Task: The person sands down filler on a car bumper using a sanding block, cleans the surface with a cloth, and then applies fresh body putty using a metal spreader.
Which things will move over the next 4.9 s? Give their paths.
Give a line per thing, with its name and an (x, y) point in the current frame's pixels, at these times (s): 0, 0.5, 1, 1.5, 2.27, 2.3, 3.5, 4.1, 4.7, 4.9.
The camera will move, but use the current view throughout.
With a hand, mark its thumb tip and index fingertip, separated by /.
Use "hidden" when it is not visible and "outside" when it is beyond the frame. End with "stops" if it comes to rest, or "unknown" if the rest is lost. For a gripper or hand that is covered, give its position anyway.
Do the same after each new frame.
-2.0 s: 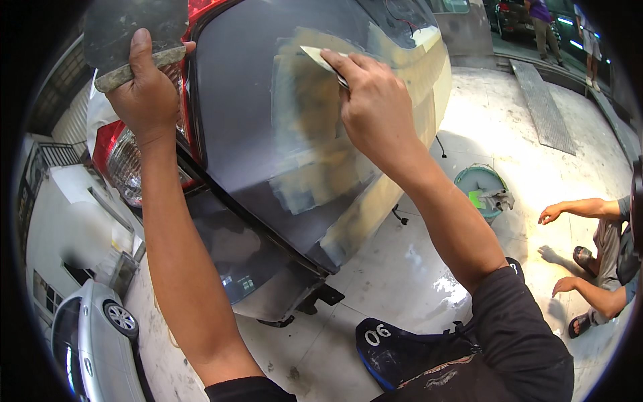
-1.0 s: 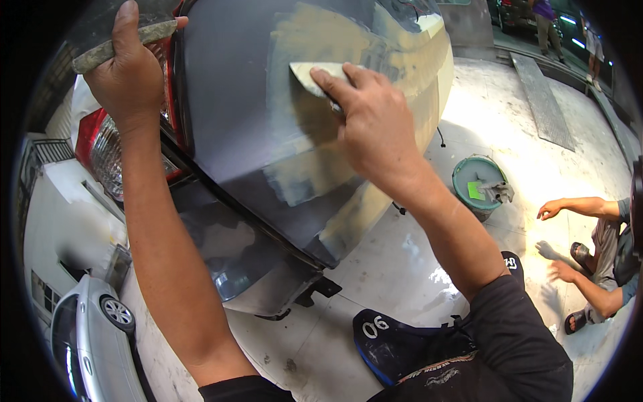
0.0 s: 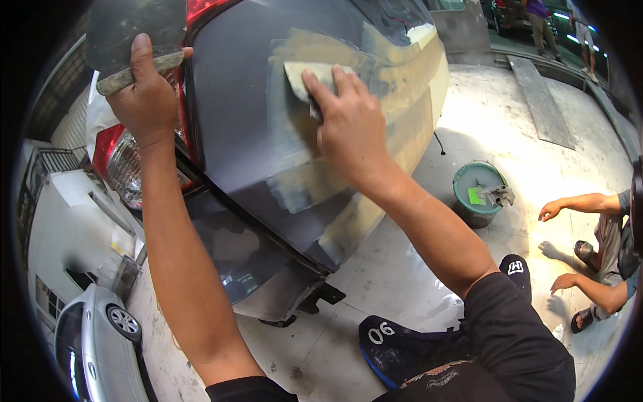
left hand: (147, 36)/(150, 31) (142, 38)/(153, 35) (150, 40)/(152, 33) (137, 39)/(153, 37) (144, 41)/(138, 34) (145, 41)/(137, 33) (157, 44)/(157, 38) (145, 37)/(153, 40) stops
right hand: (330, 105)/(313, 73) (344, 76)/(318, 51) (332, 166)/(307, 138) (368, 110)/(344, 86) (376, 76)/(356, 53) (379, 71)/(360, 49) (370, 176)/(343, 148) (369, 69)/(353, 52) (369, 179)/(346, 151) (369, 191)/(346, 162)

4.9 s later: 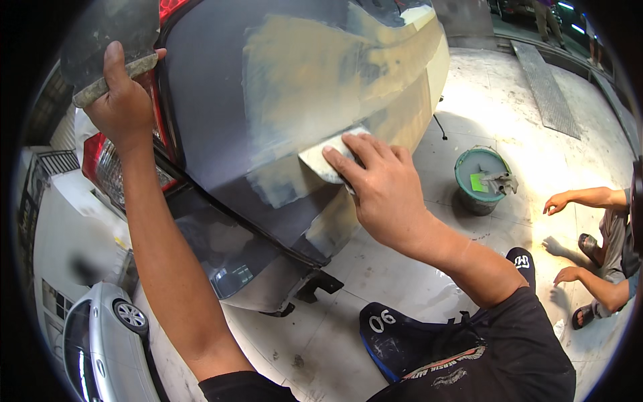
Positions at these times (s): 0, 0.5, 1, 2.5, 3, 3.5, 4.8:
left hand: (115, 46)/(124, 43) (119, 50)/(113, 46) (111, 50)/(112, 47) (115, 51)/(112, 45) (109, 55)/(117, 52) (111, 49)/(127, 48) (113, 56)/(119, 62)
right hand: (359, 183)/(332, 152) (391, 60)/(376, 43) (364, 94)/(349, 61) (405, 99)/(382, 72) (378, 94)/(362, 63) (390, 76)/(368, 47) (382, 89)/(371, 61)

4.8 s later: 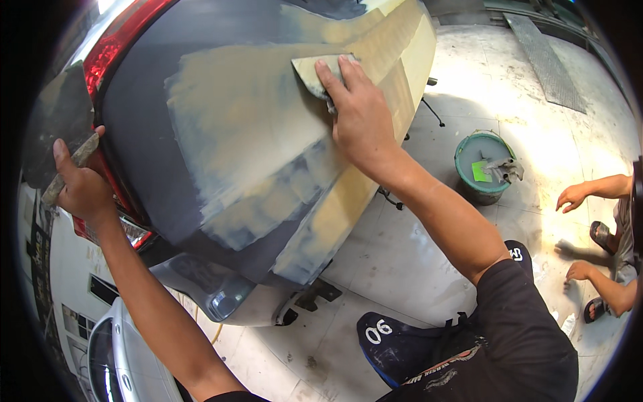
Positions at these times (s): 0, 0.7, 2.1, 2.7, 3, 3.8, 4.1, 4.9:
right hand: (341, 96)/(321, 67) (350, 104)/(325, 76) (345, 112)/(323, 80) (342, 128)/(316, 99) (370, 142)/(335, 120) (369, 164)/(332, 145) (376, 78)/(350, 53) (372, 75)/(341, 52)

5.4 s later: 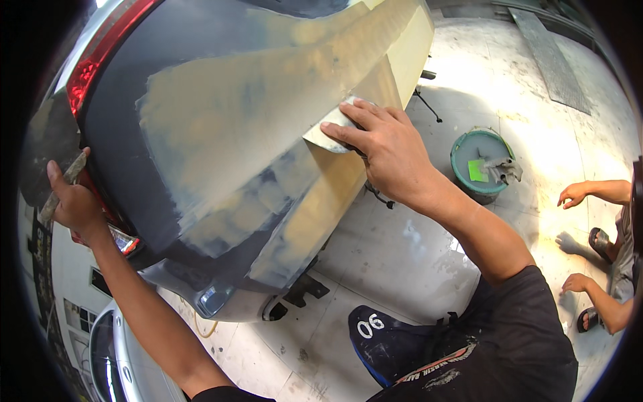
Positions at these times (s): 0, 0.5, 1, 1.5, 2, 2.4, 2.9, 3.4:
left hand: (58, 162)/(70, 155) (56, 166)/(66, 156) (59, 166)/(74, 160) (58, 167)/(64, 159) (60, 163)/(67, 155) (59, 168)/(66, 157) (61, 163)/(64, 160) (65, 161)/(55, 155)
right hand: (362, 139)/(331, 125) (354, 77)/(326, 52) (372, 83)/(343, 55) (374, 112)/(338, 95) (341, 84)/(316, 58) (358, 99)/(329, 68) (345, 117)/(316, 93) (371, 58)/(346, 39)

